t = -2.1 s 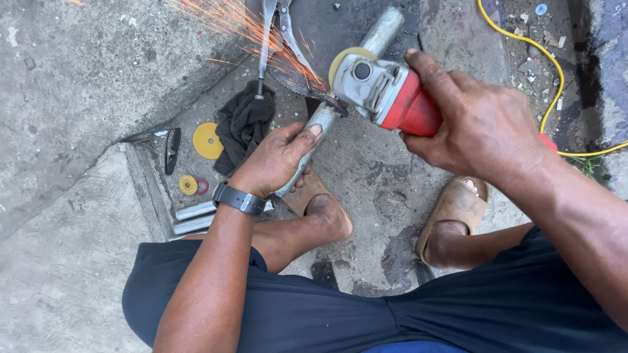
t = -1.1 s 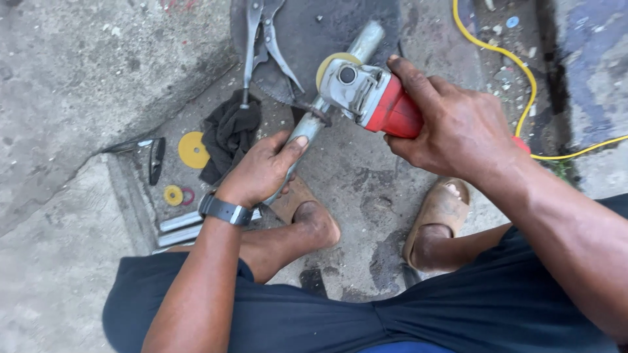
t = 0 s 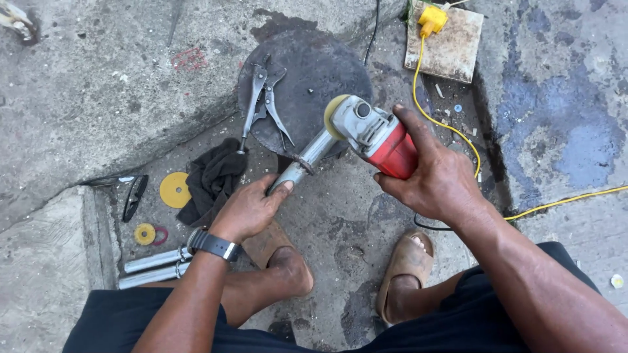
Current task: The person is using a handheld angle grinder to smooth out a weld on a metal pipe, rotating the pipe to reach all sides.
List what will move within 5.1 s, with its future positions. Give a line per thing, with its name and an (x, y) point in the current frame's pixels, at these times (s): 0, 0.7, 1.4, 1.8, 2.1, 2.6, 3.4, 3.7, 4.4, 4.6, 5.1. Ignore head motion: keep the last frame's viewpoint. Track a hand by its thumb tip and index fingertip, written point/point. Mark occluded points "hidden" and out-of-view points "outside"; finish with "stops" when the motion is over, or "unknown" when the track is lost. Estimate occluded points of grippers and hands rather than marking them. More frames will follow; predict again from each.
red angle grinder: (392, 152) (380, 152) (369, 168) (367, 171) (366, 169) (368, 171) (390, 136) (377, 153) (394, 133) (364, 172) (359, 170)
left hand: (292, 182)/(278, 176) (295, 183)/(280, 172) (296, 184)/(282, 183) (296, 183)/(281, 189) (296, 183)/(278, 175) (293, 181)/(282, 197) (285, 175)/(287, 192) (285, 177)/(289, 190) (290, 180)/(291, 194) (287, 178)/(290, 193) (281, 174)/(287, 177)
right hand: (382, 181)/(400, 108) (377, 183)/(384, 110) (370, 199)/(369, 125) (368, 199)/(367, 127) (368, 196)/(366, 127) (367, 198)/(364, 128) (385, 164)/(394, 93) (376, 177)/(374, 109) (389, 160)/(396, 87) (362, 197)/(356, 129) (361, 192)/(350, 127)

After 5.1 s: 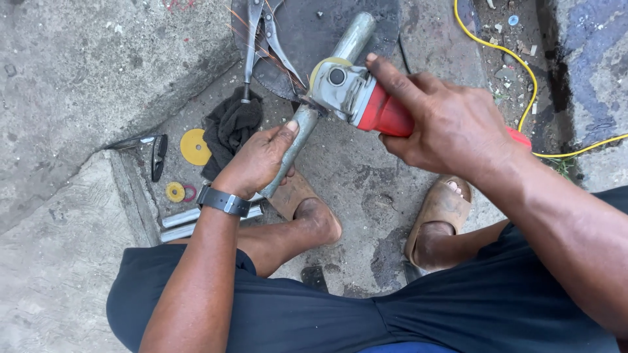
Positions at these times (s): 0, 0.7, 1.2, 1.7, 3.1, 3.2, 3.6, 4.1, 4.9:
red angle grinder: (387, 112) (414, 64) (400, 74) (403, 72) (444, 62) (448, 60) (412, 105) (399, 111) (504, 89)
metal pipe with welded ring: (312, 106) (309, 104) (306, 106) (301, 107) (318, 117) (318, 116) (315, 118) (315, 117) (352, 135)
left hand: (295, 124)/(304, 127) (292, 122)/(299, 127) (288, 122)/(297, 132) (278, 119)/(292, 136) (298, 132)/(303, 158) (295, 131)/(302, 157) (291, 129)/(292, 169) (290, 128)/(293, 172) (367, 165)/(366, 166)
right hand: (389, 139)/(375, 57) (410, 100)/(413, 5) (398, 109)/(394, 15) (402, 106)/(399, 11) (436, 100)/outside (440, 99)/outside (409, 136)/(407, 48) (401, 141)/(390, 55) (475, 110)/(536, 6)

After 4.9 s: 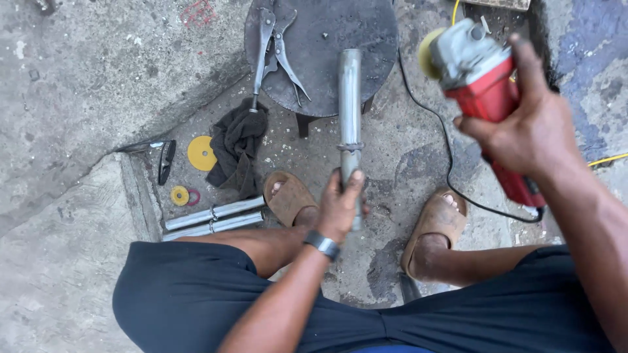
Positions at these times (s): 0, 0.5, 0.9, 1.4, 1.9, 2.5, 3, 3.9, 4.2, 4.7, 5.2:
red angle grinder: (488, 106) (464, 145) (535, 153) (459, 197) (451, 178) (430, 167) (425, 162) (424, 158) (425, 157) (428, 156) (437, 174)
metal pipe with welded ring: (350, 145) (356, 143) (337, 92) (373, 79) (381, 75) (382, 72) (384, 70) (385, 71) (385, 73) (387, 79) (384, 85)
left hand: (363, 173)/(363, 174) (379, 168)/(368, 168) (338, 132)/(317, 103) (348, 105)/(346, 77) (352, 89)/(357, 59) (353, 90)/(358, 60) (357, 87)/(360, 57) (358, 90)/(360, 61) (359, 92)/(362, 60) (354, 96)/(357, 70) (360, 101)/(358, 74)
right hand: (462, 124)/(515, 34) (439, 162)/(469, 88) (530, 152)/(546, 109) (457, 200)/(438, 166) (447, 176)/(450, 160) (430, 160)/(428, 146) (422, 155)/(422, 143) (420, 152)/(421, 140) (422, 152)/(423, 142) (425, 151)/(427, 140) (435, 169)/(435, 155)

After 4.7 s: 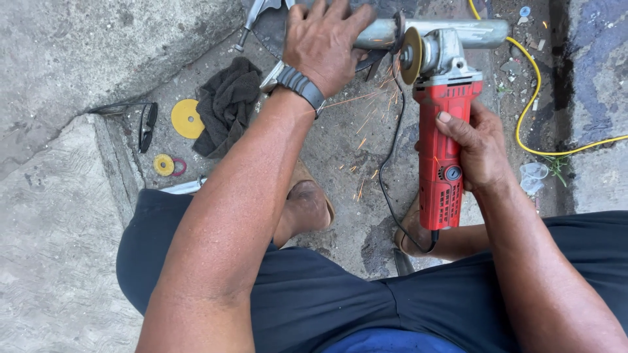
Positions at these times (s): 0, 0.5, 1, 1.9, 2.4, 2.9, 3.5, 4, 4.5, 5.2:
red angle grinder: (443, 125) (449, 145) (436, 142) (436, 143) (442, 136) (463, 138) (437, 138) (437, 139) (441, 132) (438, 136)
right hand: (441, 119)/(441, 107) (449, 139)/(447, 125) (433, 136)/(431, 121) (436, 138)/(434, 124) (441, 130)/(439, 119) (464, 134)/(460, 117) (435, 132)/(431, 116) (436, 133)/(433, 118) (441, 126)/(437, 110) (438, 132)/(435, 120)

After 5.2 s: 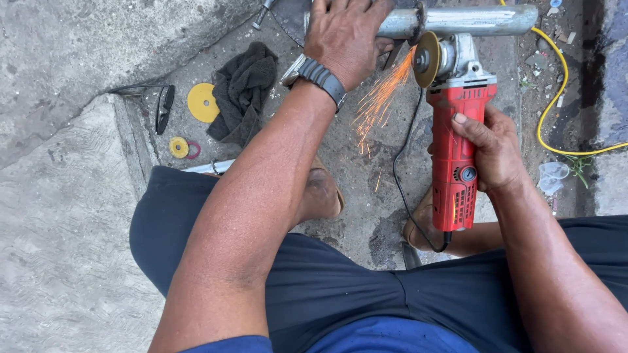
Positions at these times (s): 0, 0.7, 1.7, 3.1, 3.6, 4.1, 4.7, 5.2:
red angle grinder: (457, 126) (456, 129) (460, 123) (473, 124) (462, 128) (461, 126) (463, 123) (473, 127)
left hand: (386, 38)/outside (387, 43)/(391, 6) (387, 43)/outside (372, 29)/outside (383, 45)/(388, 6) (384, 45)/(391, 1) (376, 43)/outside (379, 40)/(388, 3)
right hand: (457, 121)/(455, 109) (456, 123)/(451, 109) (461, 117)/(456, 106) (476, 120)/(474, 104) (460, 120)/(457, 107) (459, 119)/(454, 106) (462, 117)/(460, 103) (473, 121)/(471, 105)

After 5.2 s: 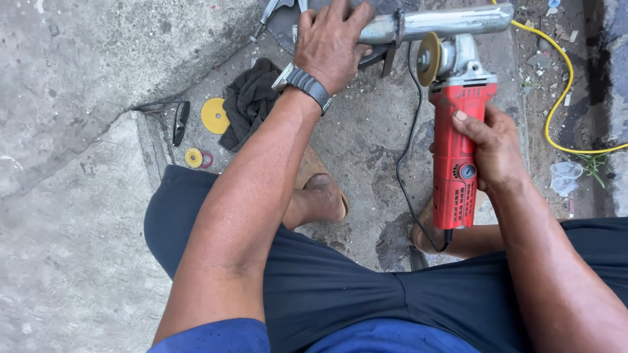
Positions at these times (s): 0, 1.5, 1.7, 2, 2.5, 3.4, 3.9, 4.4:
red angle grinder: (458, 125) (439, 122) (443, 121) (444, 118) (452, 115) (445, 124) (448, 121) (452, 137)
right hand: (456, 119)/(456, 104) (438, 118)/(439, 105) (440, 116)/(441, 108) (442, 114)/(442, 104) (452, 111)/(452, 94) (443, 118)/(442, 106) (446, 115)/(447, 107) (448, 129)/(450, 116)

